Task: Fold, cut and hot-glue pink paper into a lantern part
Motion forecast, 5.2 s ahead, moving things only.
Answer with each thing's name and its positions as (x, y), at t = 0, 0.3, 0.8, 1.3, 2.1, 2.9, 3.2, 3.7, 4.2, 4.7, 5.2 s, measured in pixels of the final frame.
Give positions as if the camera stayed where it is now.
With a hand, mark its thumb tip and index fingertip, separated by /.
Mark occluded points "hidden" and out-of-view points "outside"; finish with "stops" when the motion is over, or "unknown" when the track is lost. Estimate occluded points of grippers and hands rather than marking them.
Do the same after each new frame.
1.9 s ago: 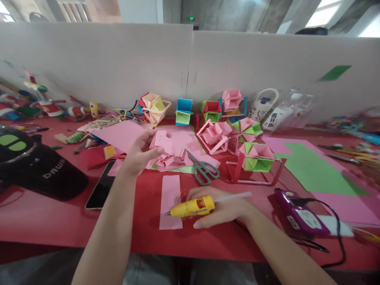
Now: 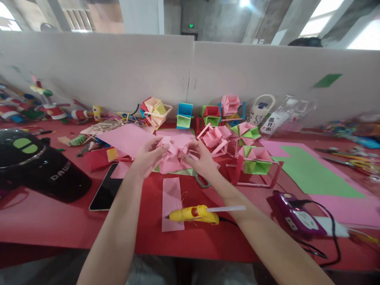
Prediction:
pleated pink paper lantern stack: (167, 147) (172, 150) (174, 154) (184, 159) (190, 161) (182, 156) (184, 158) (188, 162) (191, 163) (189, 161) (194, 160)
folded pink paper unit: (183, 151) (186, 153) (192, 155) (200, 167) (207, 162) (209, 157) (209, 159) (205, 164) (201, 165) hidden hidden
left hand: (170, 145)/(171, 141) (175, 150)/(174, 142) (185, 159)/(182, 146) (192, 169)/(191, 154) (193, 161)/(194, 153) (192, 163)/(187, 150) (193, 168)/(189, 152) (198, 174)/(194, 158) (198, 177)/(195, 156) (199, 177)/(198, 153) (195, 164)/(195, 159)
right hand: (181, 157)/(187, 148) (186, 158)/(188, 148) (197, 162)/(197, 156) (200, 172)/(200, 164) (203, 152)/(202, 159) (208, 155)/(205, 154) (208, 155)/(208, 148) (201, 159)/(199, 151) (197, 162)/(193, 153) (197, 161)/(193, 152) (196, 160)/(197, 158)

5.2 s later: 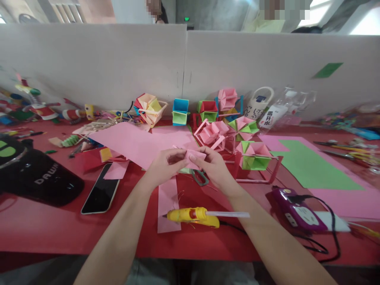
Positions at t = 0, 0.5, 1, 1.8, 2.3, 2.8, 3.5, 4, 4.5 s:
yellow hot glue gun: (191, 215) (191, 215) (191, 215) (191, 215) (191, 215) (191, 215) (191, 215) (191, 213) (222, 173)
pleated pink paper lantern stack: (190, 158) (191, 157) (189, 158) (188, 160) (188, 159) (187, 160) (173, 153) (173, 151) (180, 159)
left hand: (191, 162)/(191, 156) (194, 160)/(189, 157) (186, 162)/(186, 150) (185, 161)/(185, 152) (183, 160)/(185, 150) (186, 161)/(184, 151) (173, 154)/(174, 149) (175, 156)/(173, 143) (180, 166)/(182, 151)
right hand: (191, 157)/(193, 155) (191, 157)/(193, 147) (187, 170)/(187, 150) (184, 176)/(185, 151) (185, 172)/(186, 150) (184, 173)/(184, 152) (222, 233)/(204, 211) (208, 237)/(199, 221) (220, 191)/(216, 187)

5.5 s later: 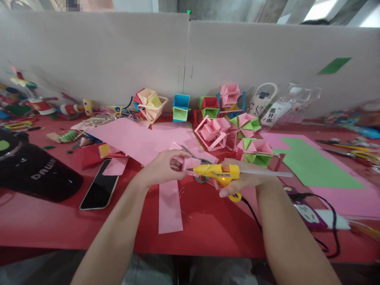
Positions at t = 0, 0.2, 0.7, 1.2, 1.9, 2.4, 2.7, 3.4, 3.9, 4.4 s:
yellow hot glue gun: (220, 173) (220, 173) (220, 173) (221, 171) (221, 170) (218, 178) (196, 203) (193, 209) (194, 215) (194, 215)
pleated pink paper lantern stack: (188, 165) (189, 165) (189, 165) (190, 167) (190, 169) (169, 142) stops
left hand: (187, 175)/(193, 159) (187, 175)/(192, 159) (188, 174)/(192, 158) (187, 176)/(193, 160) (186, 177)/(195, 159) (172, 151)/(167, 136) (170, 149)/(164, 134) stops
right hand: (222, 197)/(220, 189) (222, 197)/(220, 190) (222, 200)/(225, 193) (222, 197)/(224, 191) (220, 196)/(224, 189) (225, 204)/(211, 191) (216, 234)/(206, 211) (220, 222)/(205, 207) (213, 216)/(203, 204) (173, 177)/(167, 164)

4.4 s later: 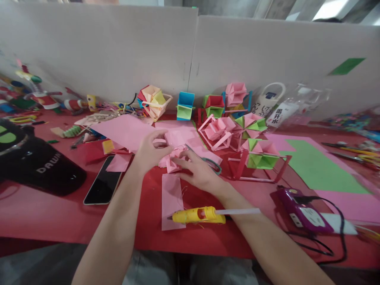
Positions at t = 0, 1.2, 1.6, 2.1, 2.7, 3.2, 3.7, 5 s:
pleated pink paper lantern stack: (172, 139) (172, 139) (173, 138) (172, 138) (175, 140) (182, 146) (187, 152) (188, 155)
folded pink paper unit: (173, 163) (172, 160) (172, 158) (176, 157) (197, 147) (209, 152) (204, 153) (200, 156)
left hand: (174, 147)/(169, 132) (173, 147)/(169, 133) (174, 147)/(169, 133) (173, 146)/(168, 132) (178, 149)/(172, 135) (183, 154)/(180, 138) (189, 160)/(188, 144) (189, 166)/(193, 148)
right hand: (177, 175)/(171, 162) (176, 184)/(170, 168) (174, 186)/(169, 167) (178, 170)/(179, 155) (199, 154)/(205, 148) (202, 156)/(205, 149) (200, 161)/(199, 145) (196, 166)/(195, 147)

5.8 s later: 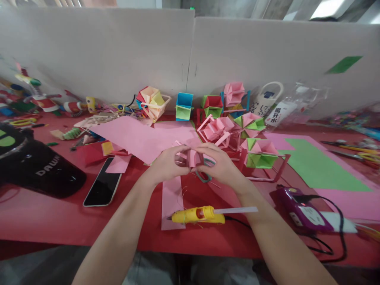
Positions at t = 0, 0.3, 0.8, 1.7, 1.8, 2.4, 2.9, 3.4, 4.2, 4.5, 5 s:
pleated pink paper lantern stack: (188, 158) (191, 156) (192, 156) (192, 157) (193, 157) (193, 161) (193, 159) (198, 163) (191, 151) (190, 153) (188, 154)
left hand: (191, 171)/(194, 150) (195, 164)/(196, 152) (190, 160)/(190, 148) (189, 160)/(193, 160) (185, 160)/(191, 161) (186, 163)/(190, 163) (193, 162)/(193, 159) (201, 177)/(202, 150) (193, 151)/(191, 153) (194, 151)/(192, 152) (196, 153)/(194, 148)
right hand: (193, 167)/(191, 150) (194, 167)/(191, 151) (190, 170)/(190, 147) (195, 158)/(195, 155) (194, 161)/(193, 155) (198, 162)/(193, 162) (198, 159)/(193, 158) (203, 157)/(207, 153) (201, 149)/(198, 144) (196, 153)/(196, 145) (194, 159)/(186, 148)

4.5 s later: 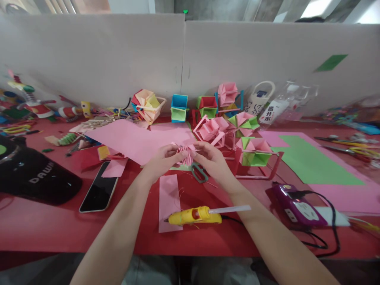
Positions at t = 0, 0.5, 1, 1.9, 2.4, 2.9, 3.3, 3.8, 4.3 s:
yellow hot glue gun: (194, 215) (194, 215) (194, 215) (194, 215) (194, 215) (194, 215) (194, 215) (194, 215) (234, 271)
pleated pink paper lantern stack: (185, 154) (183, 156) (164, 147) (159, 145) (161, 144) (171, 155) (194, 259) outside outside
left hand: (189, 152)/(187, 153) (190, 154)/(189, 149) (169, 141)/(170, 140) (163, 139)/(164, 136) (163, 139)/(164, 135) (174, 154)/(180, 141) (218, 279)/(207, 257) outside/(219, 262) outside/(225, 259)
right hand: (191, 154)/(191, 146) (189, 160)/(181, 149) (198, 169)/(197, 173) (199, 236)/(197, 216) (199, 235)/(197, 216) (197, 231)/(197, 214) (195, 226)/(196, 216) (192, 225)/(197, 214) (192, 223)/(197, 213)

